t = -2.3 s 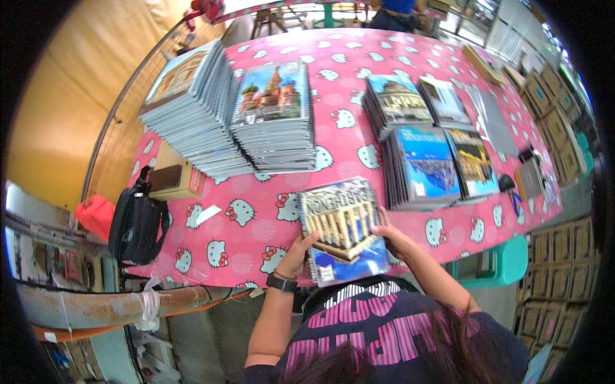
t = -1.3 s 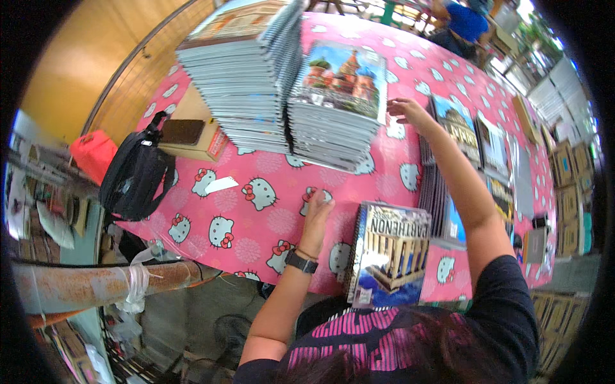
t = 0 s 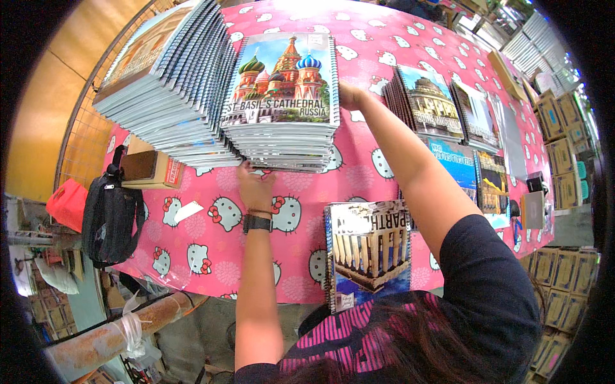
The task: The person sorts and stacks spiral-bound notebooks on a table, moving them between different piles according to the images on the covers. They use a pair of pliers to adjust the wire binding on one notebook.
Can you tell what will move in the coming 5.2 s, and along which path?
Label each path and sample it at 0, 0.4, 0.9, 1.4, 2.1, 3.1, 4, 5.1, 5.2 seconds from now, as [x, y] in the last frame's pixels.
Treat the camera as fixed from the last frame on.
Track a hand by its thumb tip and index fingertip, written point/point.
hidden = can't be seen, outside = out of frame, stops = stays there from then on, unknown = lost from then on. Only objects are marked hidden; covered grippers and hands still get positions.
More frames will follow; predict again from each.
stack of Parthenon notebooks: [369, 253] [369, 253] [369, 253] [369, 253] [369, 253] [364, 246] [243, 237] [280, 244] [280, 244]
stack of St. Basil's Cathedral notebooks: [283, 94] [289, 101] [324, 91] [376, 68] [375, 72] [377, 73] [377, 73] [367, 62] [364, 62]
stack of Hagia Sophia notebooks: [286, 158] [291, 167] [326, 156] [365, 122] [366, 125] stops
left hand: [274, 175]/[246, 160] [273, 180]/[252, 164] [296, 171]/[285, 147] [337, 136]/[323, 104] [338, 138]/[324, 107] [332, 266]/[328, 241] [202, 256]/[211, 241] [319, 50]/[335, 59] [318, 52]/[334, 59]
right hand: [320, 82]/[313, 90] [334, 88]/[324, 97] [360, 104]/[348, 112] [409, 95]/[387, 93] [415, 113]/[391, 118] [398, 267]/[391, 247] [275, 265]/[287, 226] [419, 57]/[402, 84] [407, 58]/[396, 84]

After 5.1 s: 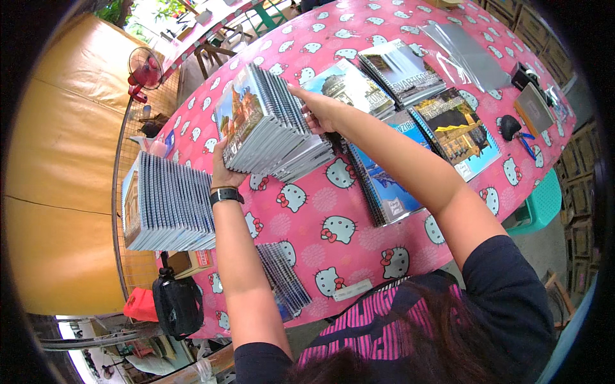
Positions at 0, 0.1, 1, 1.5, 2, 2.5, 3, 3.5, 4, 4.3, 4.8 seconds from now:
stack of St. Basil's Cathedral notebooks: [259, 118] [259, 119] [264, 121] [264, 123] [255, 128] [236, 143] [299, 274] [338, 282] [336, 285] [337, 284] [323, 259]
St. Basil's Cathedral notebook: hidden hidden hidden hidden hidden hidden hidden [334, 273] [387, 209] [345, 266] [327, 241]
left hand: [224, 138]/[243, 129] [224, 140]/[243, 131] [230, 132]/[249, 124] [234, 133]/[248, 126] [232, 133]/[242, 122] [213, 148]/[230, 127] [273, 286]/[284, 259] [309, 291]/[326, 271] [315, 284]/[327, 284] [311, 282]/[325, 270] [300, 254]/[311, 242]
right hand: [284, 84]/[298, 110] [279, 91]/[296, 111] [280, 105]/[293, 121] [279, 94]/[286, 118] [274, 89]/[278, 113] [257, 135]/[260, 87] [337, 298]/[324, 235] [371, 245]/[365, 235] [417, 228]/[408, 204] [370, 265]/[368, 242] [350, 248]/[349, 222]

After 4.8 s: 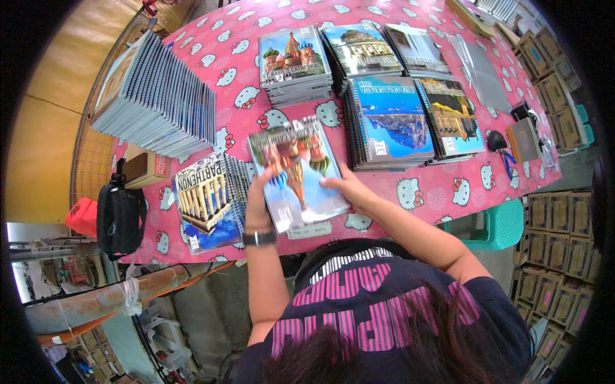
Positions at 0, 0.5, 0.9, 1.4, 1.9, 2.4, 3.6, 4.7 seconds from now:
stack of St. Basil's Cathedral notebooks: [297, 176] [312, 138] stops
St. Basil's Cathedral notebook: [297, 173] [314, 136] [319, 134] hidden hidden hidden hidden hidden
St. Basil's Cathedral notebook: [292, 56] [292, 56] [291, 55] [312, 131] [313, 133] [313, 133] hidden hidden
St. Basil's Cathedral notebook: hidden hidden hidden [295, 56] [295, 56] [318, 105] [318, 122] [318, 122]
left hand: [270, 172]/[284, 166] [286, 130]/[295, 133] [283, 134]/[288, 133] [282, 137]/[291, 133] [287, 143]/[270, 128] [288, 149]/[276, 133] [163, 217]/[169, 210] [194, 218]/[204, 212]
right hand: [322, 182]/[325, 160] [337, 145]/[355, 131] [299, 91]/[287, 64] [336, 175]/[318, 166] [316, 100]/[310, 90] [349, 138]/[328, 126] [272, 221]/[269, 207] [238, 189]/[235, 192]

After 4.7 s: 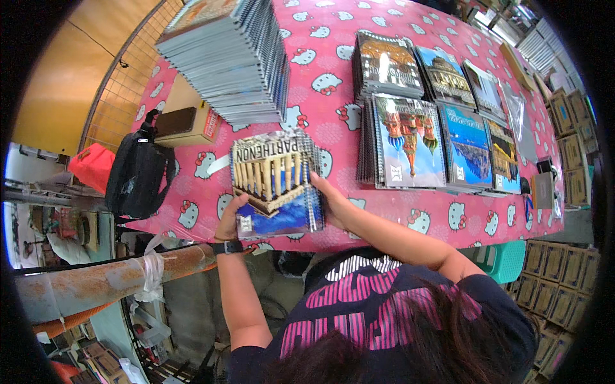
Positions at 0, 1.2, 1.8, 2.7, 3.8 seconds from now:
stack of Parthenon notebooks: [276, 184] [305, 197] stops
tall stack of Arc de Triomphe notebooks: [231, 58] [231, 58] [223, 50] [225, 48] [220, 50]
left hand: [244, 195]/[255, 191] [247, 166]/[235, 155] [241, 135]/[234, 119] [241, 130]/[221, 115] [249, 120]/[218, 110]
right hand: [312, 174]/[297, 177] [360, 205]/[367, 150] [281, 108]/[283, 96] [282, 97]/[282, 87] [276, 65]/[265, 77]

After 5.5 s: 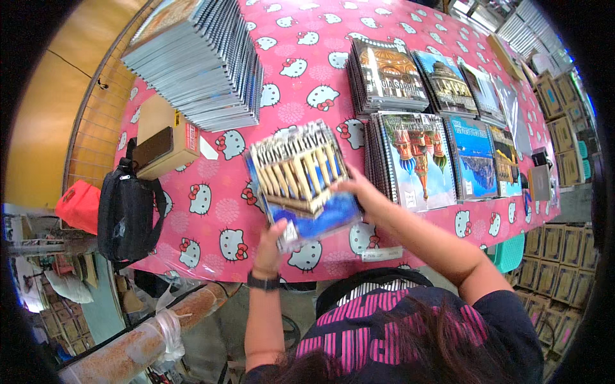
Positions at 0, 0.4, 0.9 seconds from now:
stack of Parthenon notebooks: [303, 184] [305, 92] [310, 76]
left hand: [283, 223]/[288, 210] [278, 106]/[285, 110] [274, 82]/[285, 84]
right hand: [332, 188]/[329, 167] [328, 92]/[318, 99] [329, 73]/[334, 72]

